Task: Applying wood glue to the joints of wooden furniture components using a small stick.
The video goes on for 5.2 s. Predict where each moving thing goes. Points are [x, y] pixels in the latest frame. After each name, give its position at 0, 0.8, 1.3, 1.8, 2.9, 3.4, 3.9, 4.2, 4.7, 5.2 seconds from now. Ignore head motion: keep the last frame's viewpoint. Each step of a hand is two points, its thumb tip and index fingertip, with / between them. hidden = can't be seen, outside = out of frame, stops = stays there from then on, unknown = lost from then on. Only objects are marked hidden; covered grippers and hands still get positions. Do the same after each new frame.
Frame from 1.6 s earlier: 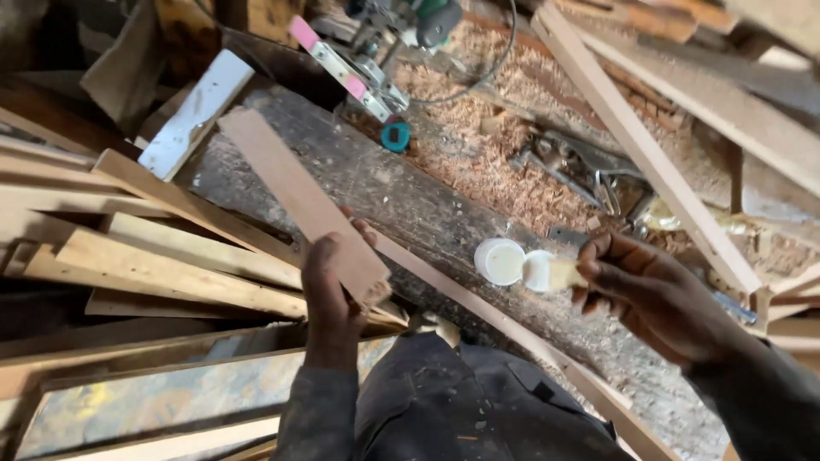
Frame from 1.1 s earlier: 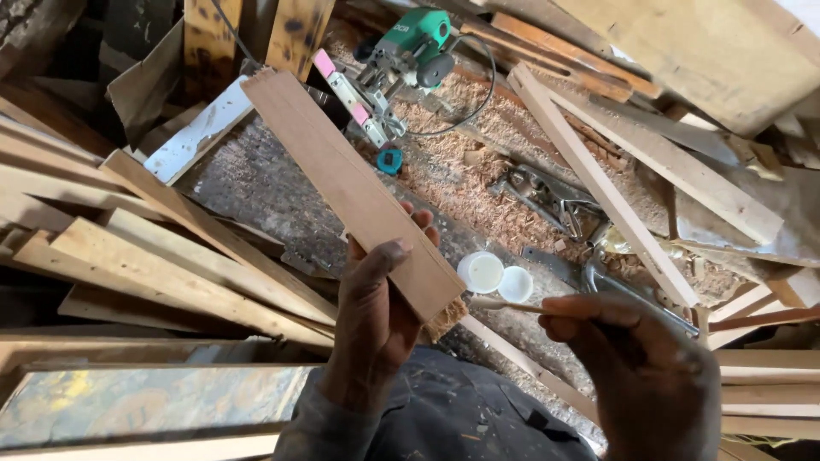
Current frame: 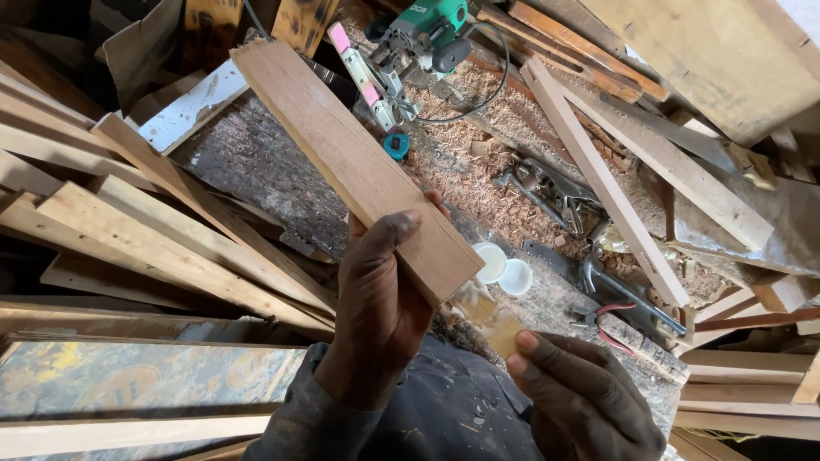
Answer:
short wooden board with tenon ends: [357, 175] [345, 135] [284, 146] [285, 162] [300, 158] [335, 160] [319, 183] [304, 184] [279, 179] [286, 180]
small flat wooden glue stick: [496, 325] [566, 284] [519, 251] [490, 261] [531, 260] [590, 215] [506, 284] [469, 280] [466, 290] [448, 289]
left hand: [413, 217]/[400, 179] [391, 189]/[386, 157] [265, 196]/[328, 180] [285, 209]/[317, 174] [273, 207]/[333, 137] [312, 170]/[348, 141] [348, 167]/[326, 161] [333, 173]/[305, 168] [317, 174]/[283, 168] [320, 171]/[288, 169]
right hand: [525, 380]/[514, 358] [610, 297]/[608, 281] [538, 248]/[538, 248] [495, 261]/[491, 263] [545, 257]/[543, 259] [607, 229]/[598, 212] [539, 297]/[553, 287] [482, 312]/[486, 313] [480, 326]/[481, 329] [465, 326]/[462, 322]

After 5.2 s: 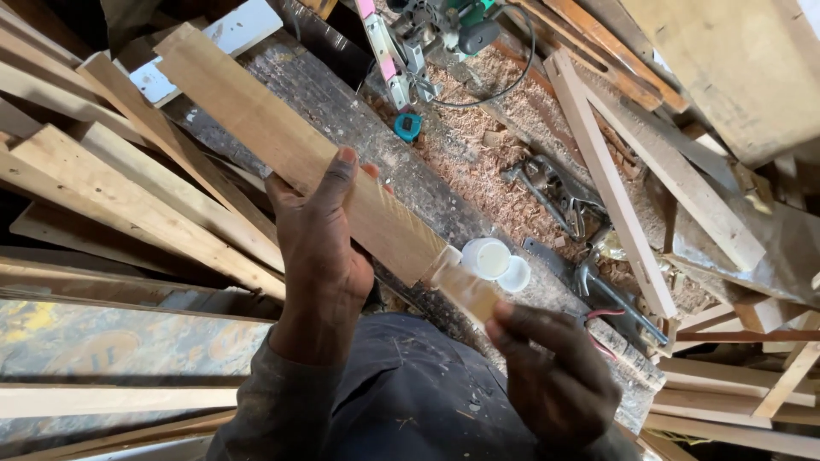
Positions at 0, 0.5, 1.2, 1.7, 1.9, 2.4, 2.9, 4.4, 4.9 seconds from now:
short wooden board with tenon ends: [305, 158] [321, 156] [354, 161] [351, 166] [341, 155] [336, 155] [330, 143] [282, 172] [320, 183]
small flat wooden glue stick: [474, 296] [451, 310] [534, 270] [523, 276] [531, 269] [510, 256] [504, 313] [508, 268] [523, 268]
left hand: [346, 152]/[307, 144] [354, 144]/[316, 143] [365, 134]/[364, 136] [360, 133]/[358, 138] [360, 130]/[328, 135] [368, 139]/[329, 137] [361, 131]/[327, 131] [330, 195]/[276, 170] [362, 208]/[324, 184]
right hand: [489, 337]/[488, 333] [484, 357]/[473, 347] [544, 316]/[552, 323] [535, 322]/[546, 319] [545, 312]/[554, 314] [523, 303]/[526, 300] [531, 345]/[533, 348] [523, 267]/[525, 263] [538, 271]/[538, 268]

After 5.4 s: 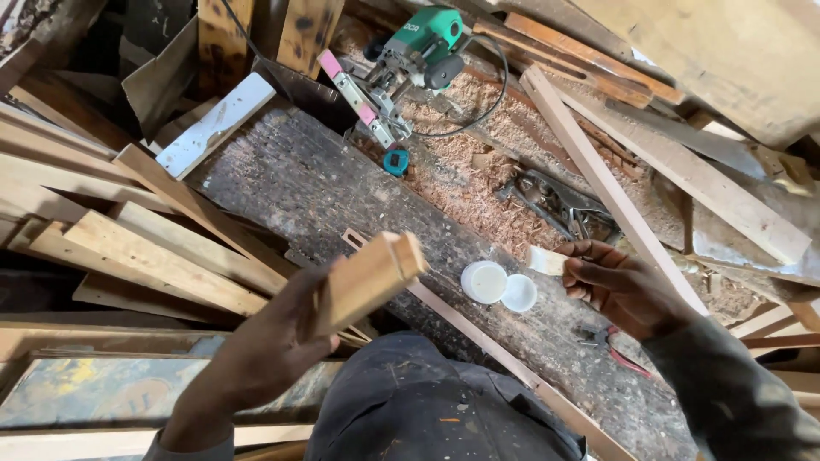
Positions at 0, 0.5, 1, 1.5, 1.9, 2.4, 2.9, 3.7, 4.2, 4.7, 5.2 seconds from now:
short wooden board with tenon ends: [340, 297] [337, 336] [334, 337] [335, 340] [327, 342] [339, 339] [326, 343] [293, 371] [289, 360] [268, 341] [255, 325]
small flat wooden glue stick: [551, 262] [522, 310] [497, 354] [507, 357] [496, 392] [523, 368] [518, 341] [487, 372] [498, 371] [453, 397] [443, 385]
left hand: [335, 349]/[342, 272] [370, 374]/[367, 319] [365, 380]/[366, 321] [360, 384]/[369, 325] [348, 386]/[367, 322] [364, 372]/[392, 293] [348, 356]/[352, 338] [371, 374]/[334, 369] [364, 368]/[326, 358] [347, 354]/[310, 338] [339, 337]/[298, 325]
right hand: [575, 268]/[560, 259] [565, 313]/[551, 295] [547, 382]/[525, 373] [563, 392]/[535, 377] [545, 437]/[523, 416] [584, 400]/[565, 371] [561, 355]/[547, 330] [523, 421]/[514, 413] [547, 431]/[536, 413] [505, 460]/[481, 428] [487, 439]/[464, 411]

